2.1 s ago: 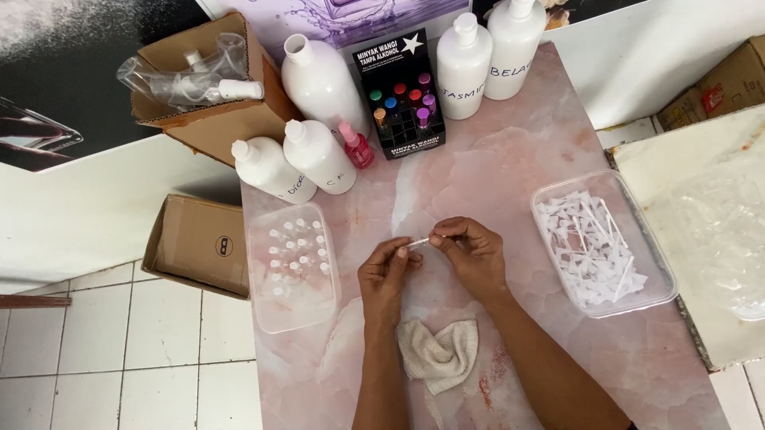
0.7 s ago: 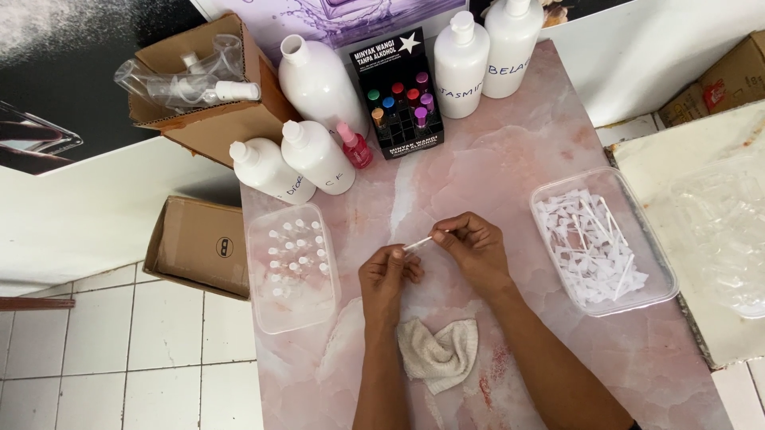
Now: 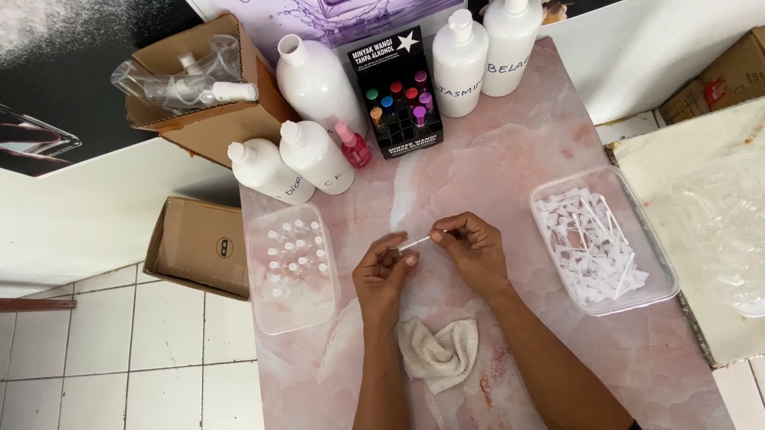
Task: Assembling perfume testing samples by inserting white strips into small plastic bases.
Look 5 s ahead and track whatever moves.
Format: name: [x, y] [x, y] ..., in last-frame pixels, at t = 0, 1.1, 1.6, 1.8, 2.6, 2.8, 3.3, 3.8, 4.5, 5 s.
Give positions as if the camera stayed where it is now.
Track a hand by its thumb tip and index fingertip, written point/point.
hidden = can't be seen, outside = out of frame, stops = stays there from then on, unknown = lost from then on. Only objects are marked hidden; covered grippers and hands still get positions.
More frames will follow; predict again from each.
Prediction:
left hand: [414, 255]/[401, 241] [403, 247]/[410, 243] [403, 247]/[406, 236] [409, 252]/[404, 236] [394, 243]/[409, 247] [394, 246]/[401, 242] [404, 252]/[403, 240] [401, 246]/[403, 235] [407, 254]/[405, 239] [404, 252]/[399, 239]
right hand: [431, 232]/[436, 227] [432, 229]/[437, 227] [431, 230]/[435, 225] [432, 231]/[437, 227] [429, 234]/[433, 229] [427, 235]/[432, 229] [435, 229]/[439, 226] [427, 234]/[434, 229] [433, 230]/[436, 226] [421, 242]/[427, 244]

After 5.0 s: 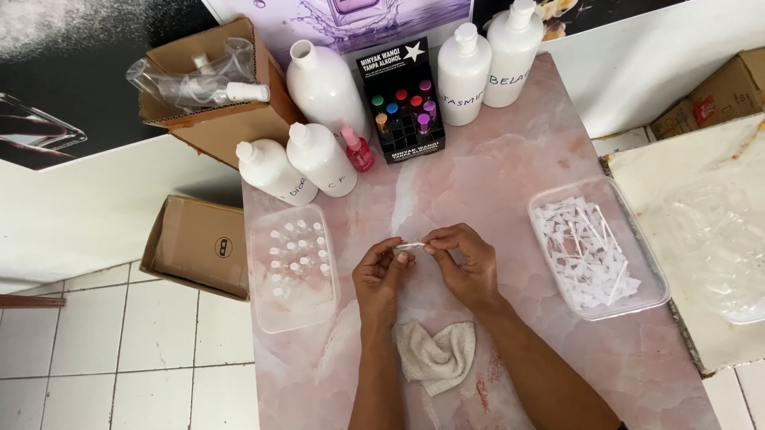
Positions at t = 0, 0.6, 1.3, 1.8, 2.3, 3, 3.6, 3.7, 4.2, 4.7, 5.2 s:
white cotton swab: [418, 245] [426, 246] [450, 242] [427, 246] stops
right hand: [423, 245]/[428, 246] [428, 241]/[433, 238] [443, 226]/[439, 224] [425, 246]/[413, 239] [436, 234]/[429, 228] [433, 236]/[433, 229] [429, 238]/[430, 236] [429, 239]/[430, 237] [430, 234]/[432, 231] [434, 233]/[437, 225] [431, 239]/[433, 234]

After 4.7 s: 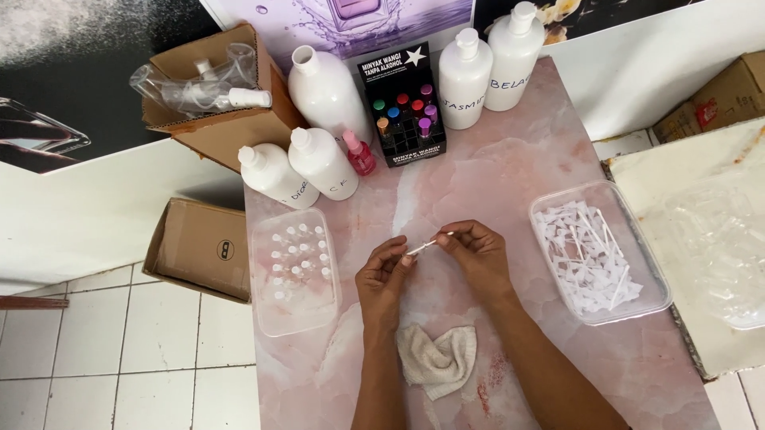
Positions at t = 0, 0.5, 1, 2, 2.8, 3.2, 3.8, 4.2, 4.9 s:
small clear sample vial: [409, 253] [412, 252] [407, 258] [408, 255] [404, 256] [404, 252] [408, 257] [429, 258] [410, 256]
left hand: [409, 254]/[406, 247] [410, 258]/[410, 247] [401, 252]/[407, 247] [410, 257]/[409, 246] [408, 261]/[407, 249] [413, 261]/[403, 247] [401, 249]/[413, 250] [429, 266]/[425, 253] [421, 260]/[412, 247]
right hand: [436, 236]/[440, 228] [434, 242]/[436, 237] [433, 240]/[434, 235] [432, 238]/[437, 234] [431, 245]/[431, 246] [432, 246]/[436, 242] [429, 244]/[435, 237] [432, 241]/[431, 229] [431, 243]/[434, 239]

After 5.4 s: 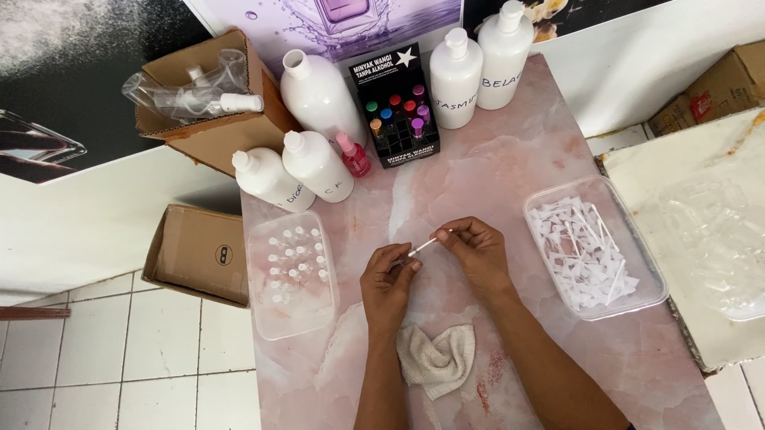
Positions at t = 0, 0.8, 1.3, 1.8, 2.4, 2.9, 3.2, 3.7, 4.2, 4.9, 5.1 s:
white cotton swab: [430, 241] [428, 247] [420, 251] [432, 244] [428, 248] [454, 239] [441, 237] [443, 260] [446, 283] stops
small clear sample vial: [409, 257] [412, 261] [410, 255] [413, 259] [416, 257] [409, 252] [405, 257] [407, 277] [391, 284] [414, 308] [400, 328]
off-white wiping cloth: [436, 360] [436, 360] [436, 360] [436, 360] [436, 360] [436, 360] [436, 360] [436, 360] [419, 364] [427, 293] [407, 316]
left hand: [419, 263]/[410, 244] [423, 264]/[416, 248] [420, 261]/[413, 244] [427, 264]/[415, 249] [426, 264]/[415, 245] [413, 259]/[413, 244] [413, 263]/[407, 249] [415, 281]/[407, 267] [397, 289]/[387, 268] [424, 312]/[412, 300] [416, 313]/[409, 302]
right hand: [436, 231]/[440, 227] [433, 234]/[433, 231] [423, 246]/[429, 244] [438, 232]/[442, 232] [431, 235]/[435, 234] [461, 220]/[459, 218] [436, 241]/[433, 231] [442, 280]/[449, 263] [428, 370]/[417, 372] [433, 298]/[429, 295] [414, 314]/[406, 303]

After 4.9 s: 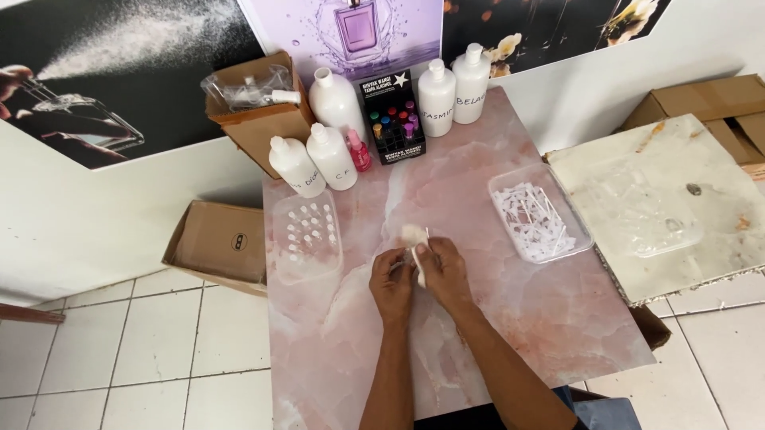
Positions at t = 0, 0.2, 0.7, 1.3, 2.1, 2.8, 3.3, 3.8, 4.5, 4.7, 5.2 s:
small clear sample vial: [406, 257] [395, 271] [392, 274] [395, 268] [398, 261] hidden hidden hidden hidden hidden hidden
off-white wiping cloth: [416, 248] [401, 265] [400, 269] [409, 274] [419, 265] [420, 313] [433, 306] stops
left hand: [413, 261]/[404, 249] [408, 260]/[402, 250] [400, 266]/[391, 253] [399, 262]/[405, 263] [385, 259]/[391, 253] [411, 241]/[414, 233] [396, 238]/[397, 228] [494, 230]/[497, 226] [519, 234]/[524, 225] [518, 233]/[522, 224] [504, 257]/[509, 249]
right hand: [421, 246]/[418, 249] [406, 259]/[400, 251] [408, 269]/[402, 247] [420, 263]/[405, 259] [434, 260]/[422, 251] [414, 294]/[417, 276] [434, 285]/[429, 267] [516, 238]/[512, 229] [523, 226]/[519, 222] [530, 232]/[525, 229] [538, 208]/[535, 203]

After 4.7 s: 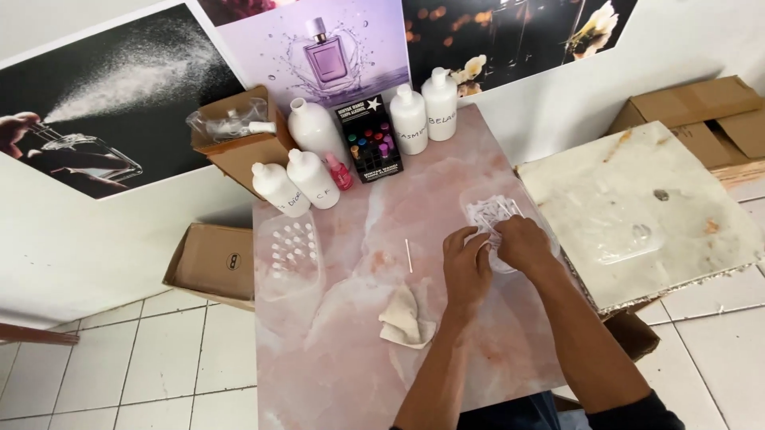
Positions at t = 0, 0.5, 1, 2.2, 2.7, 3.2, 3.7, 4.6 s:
small clear sample vial: hidden hidden [424, 261] [388, 259] [386, 262] [386, 263] [384, 264] [375, 265]
small white vial stopper: hidden [500, 221] [431, 254] [387, 249] [383, 255] [384, 256] [382, 257] [372, 260]
left hand: [486, 246]/[489, 237] [466, 270]/[470, 263] [426, 269]/[430, 256] [397, 260]/[382, 251] [391, 261]/[388, 253] [394, 265]/[387, 255] [392, 266]/[386, 260] [382, 268]/[375, 255]
right hand: [503, 244]/[499, 240] [506, 220]/[503, 215] [431, 260]/[422, 250] [388, 246]/[385, 241] [387, 255]/[382, 254] [387, 259]/[381, 257] [386, 261]/[380, 259] [376, 261]/[372, 258]

